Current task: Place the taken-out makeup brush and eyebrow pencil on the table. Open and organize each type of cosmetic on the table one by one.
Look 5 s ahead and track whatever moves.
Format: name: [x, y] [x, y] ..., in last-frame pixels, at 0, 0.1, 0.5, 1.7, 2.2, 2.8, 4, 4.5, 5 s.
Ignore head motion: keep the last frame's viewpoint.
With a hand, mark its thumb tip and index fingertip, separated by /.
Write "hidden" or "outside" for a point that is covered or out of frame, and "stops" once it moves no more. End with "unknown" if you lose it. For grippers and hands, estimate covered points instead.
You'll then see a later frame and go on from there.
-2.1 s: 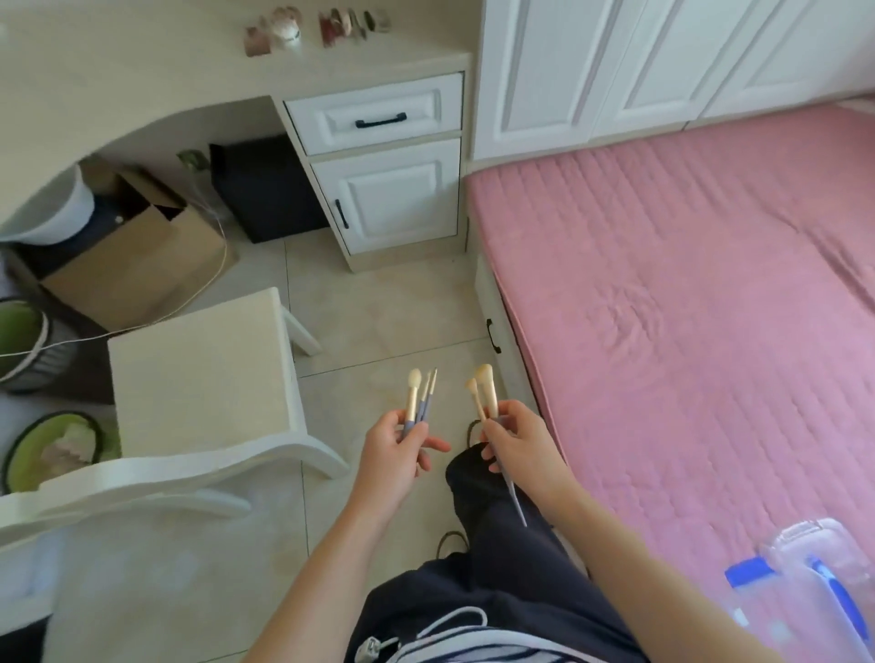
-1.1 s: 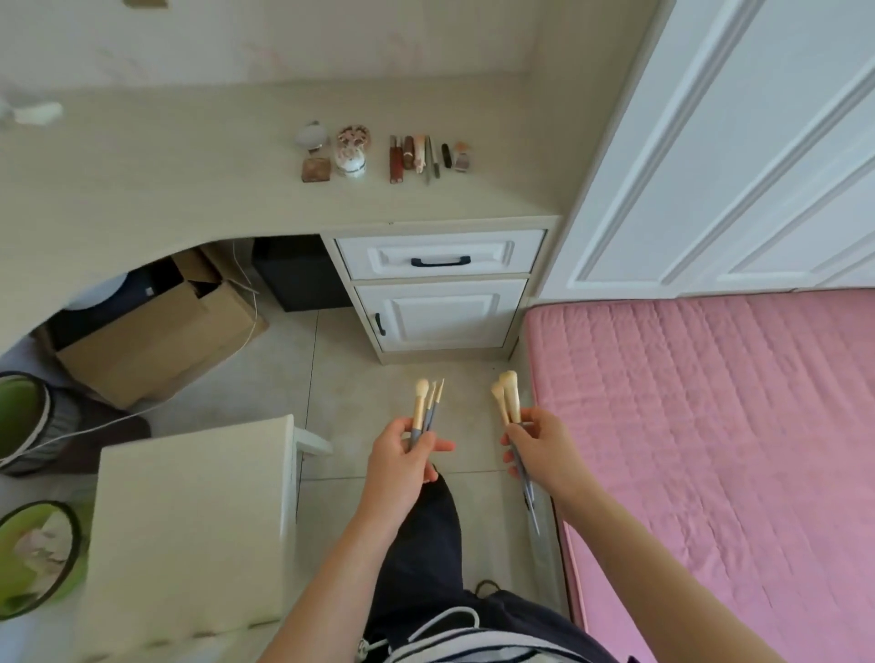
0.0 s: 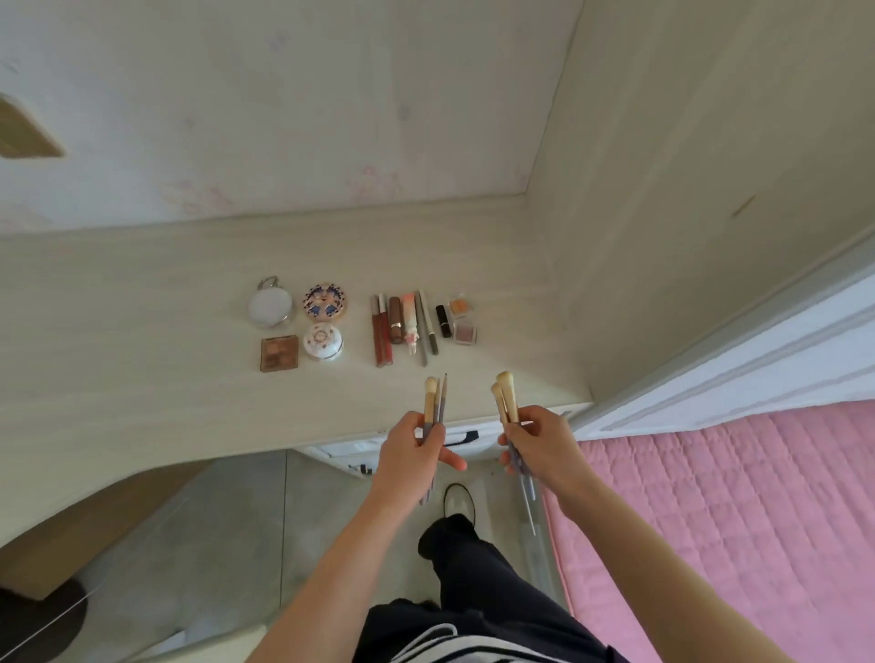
bunch of slim gray-handled makeup brushes: [433, 414] [447, 385] [492, 317] [505, 316] [509, 313] [510, 316] [493, 312] stops
bunch of thicker gray-handled makeup brushes: [511, 424] [516, 394] [536, 329] [536, 324] [533, 323] [530, 324] stops
left hand: [441, 423]/[440, 431] [456, 395]/[452, 403] [501, 325]/[498, 326] [501, 311]/[497, 328] [502, 314]/[499, 320] [501, 329]/[503, 326] [346, 344]/[343, 336] [244, 313]/[250, 314] [248, 303]/[245, 300]
right hand: [512, 425]/[504, 423] [516, 397]/[509, 393] [533, 325]/[527, 321] [538, 313]/[540, 312] [539, 320]/[542, 315] [546, 324]/[542, 316] [410, 306]/[405, 292] [308, 300]/[315, 292] [274, 300]/[303, 276]

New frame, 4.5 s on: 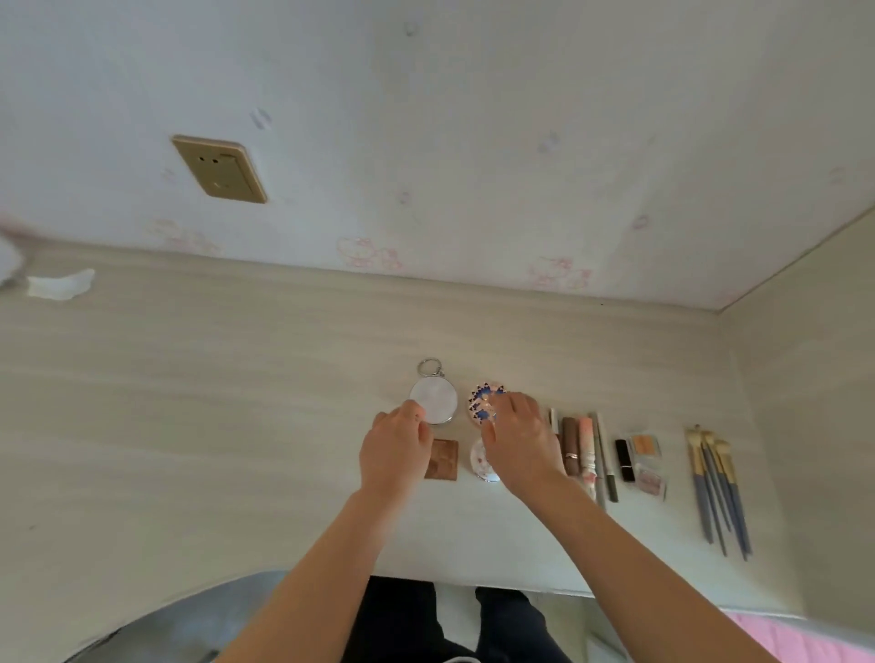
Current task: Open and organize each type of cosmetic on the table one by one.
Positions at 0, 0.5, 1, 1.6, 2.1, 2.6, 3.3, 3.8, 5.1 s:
round silver compact with ring: [433, 399] [433, 399] [430, 400] [396, 395] [303, 392] [261, 376] [260, 391] [216, 487] [197, 465]
left hand: [417, 418]/[418, 416] [412, 397]/[403, 386] [418, 404]/[406, 395] [384, 394]/[380, 381] [294, 389]/[302, 369] [259, 411]/[265, 363] [266, 423]/[268, 371] [222, 516]/[229, 458] [210, 496]/[215, 436]
right hand: [489, 420]/[493, 406] [442, 401]/[472, 375] [437, 408]/[454, 402] [417, 390]/[426, 386] [327, 399]/[322, 368] [286, 381]/[282, 359] [274, 418]/[262, 377] [207, 520]/[189, 458] [200, 470]/[188, 449]

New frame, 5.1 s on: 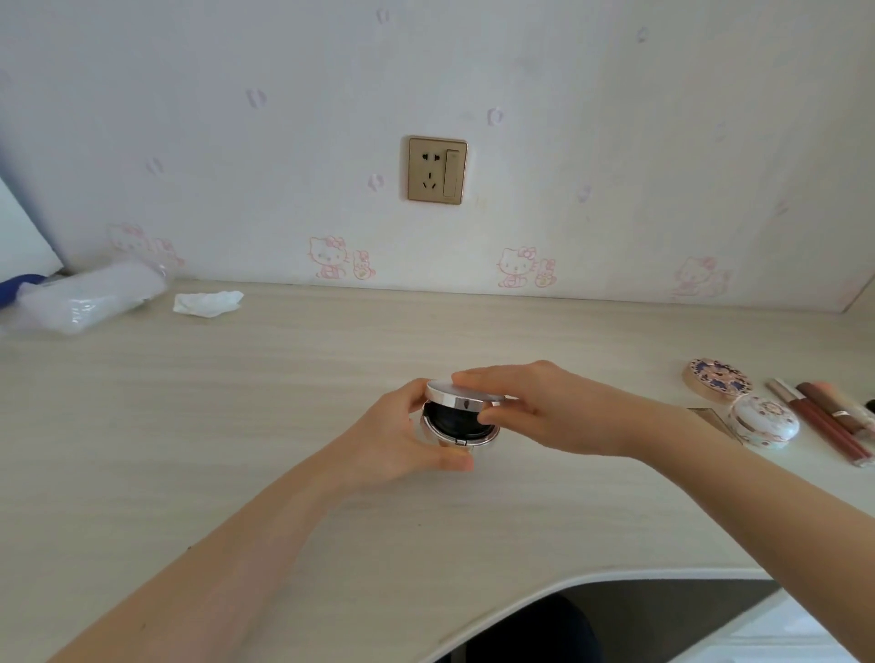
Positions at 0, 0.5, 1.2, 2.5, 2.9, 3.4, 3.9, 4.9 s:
round silver compact with ring: [461, 414] [467, 420] [463, 445] [463, 441] [462, 435] [439, 374] [422, 328] [421, 321]
left hand: [473, 465]/[460, 394] [485, 475]/[473, 386] [469, 486]/[439, 376] [458, 482]/[434, 433] [459, 469]/[454, 415] [437, 403]/[421, 359] [420, 345]/[418, 321] [436, 363]/[434, 332]
right hand: [482, 405]/[452, 389] [491, 412]/[462, 383] [484, 444]/[461, 410] [492, 430]/[500, 382] [474, 462]/[487, 406] [447, 395]/[455, 364] [431, 343]/[438, 333] [509, 367]/[512, 336]

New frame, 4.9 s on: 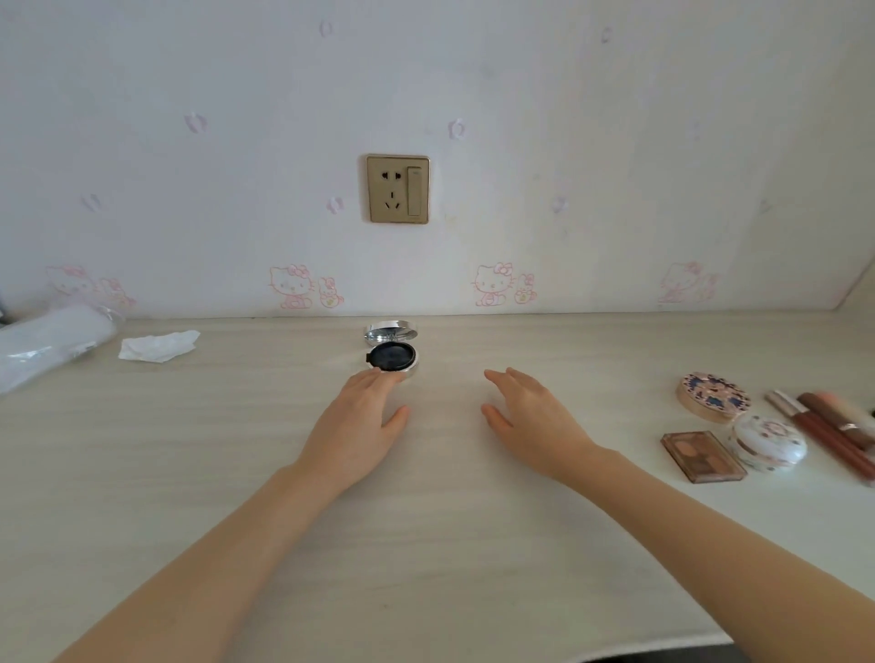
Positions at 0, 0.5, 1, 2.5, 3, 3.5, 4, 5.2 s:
rose-gold compact with blue pattern: [712, 395] [712, 395] [717, 393] [652, 363] [511, 446] [489, 441] [482, 455] [494, 474]
left hand: [406, 401]/[403, 366] [594, 426]/[587, 398] [697, 388]/[661, 385] [638, 368]/[625, 341] [491, 446]/[482, 419] [453, 416]/[474, 425] [458, 423]/[487, 435] [471, 480]/[464, 433]
right hand: [487, 400]/[489, 363] [676, 422]/[669, 398] [750, 381]/[749, 368] [679, 358]/[673, 344] [536, 464]/[532, 401] [476, 483]/[488, 397] [464, 493]/[466, 401] [494, 479]/[471, 448]

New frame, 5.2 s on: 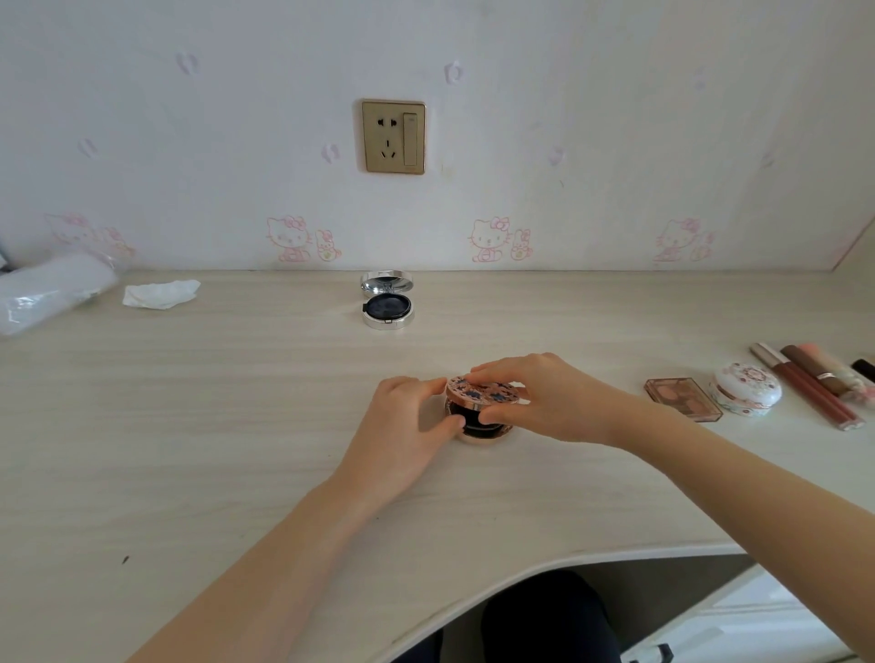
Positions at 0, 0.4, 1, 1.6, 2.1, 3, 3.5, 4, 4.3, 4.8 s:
rose-gold compact with blue pattern: [480, 407] [481, 409] [483, 403] [482, 404] [476, 387] [451, 309] stops
left hand: [460, 415]/[454, 374] [457, 447]/[453, 420] [458, 448]/[459, 429] [469, 436]/[462, 394] [478, 414]/[465, 389] [440, 345]/[429, 338] [451, 326]/[437, 315] [539, 360]/[533, 341] [642, 373]/[633, 354] [720, 360]/[703, 388]
right hand: [480, 412]/[460, 385] [481, 401]/[452, 382] [482, 354]/[468, 369] [519, 395]/[520, 362] [491, 415]/[492, 381] [464, 325]/[463, 308] [472, 328]/[471, 309] [580, 364]/[578, 331] [700, 382]/[693, 352] [784, 375]/[780, 402]

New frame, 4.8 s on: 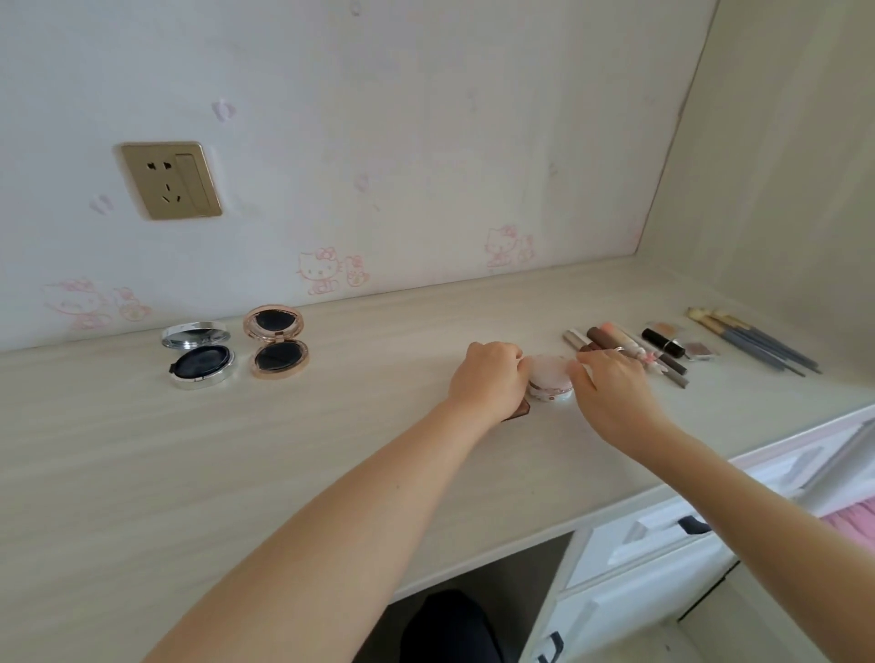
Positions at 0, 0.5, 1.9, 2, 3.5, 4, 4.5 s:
round white floral compact: [550, 377] [554, 374] [348, 387] [324, 400] [273, 446] [292, 448] [289, 450]
left hand: [523, 355]/[516, 384] [551, 368]/[535, 378] [361, 427]/[340, 362] [339, 440]/[315, 375] [293, 482]/[269, 422] [315, 495]/[278, 418] [303, 479]/[275, 425]
right hand: [572, 359]/[580, 383] [569, 364]/[571, 387] [361, 376]/[365, 368] [334, 387]/[345, 368] [264, 452]/[288, 424] [270, 452]/[291, 432] [266, 434]/[281, 433]

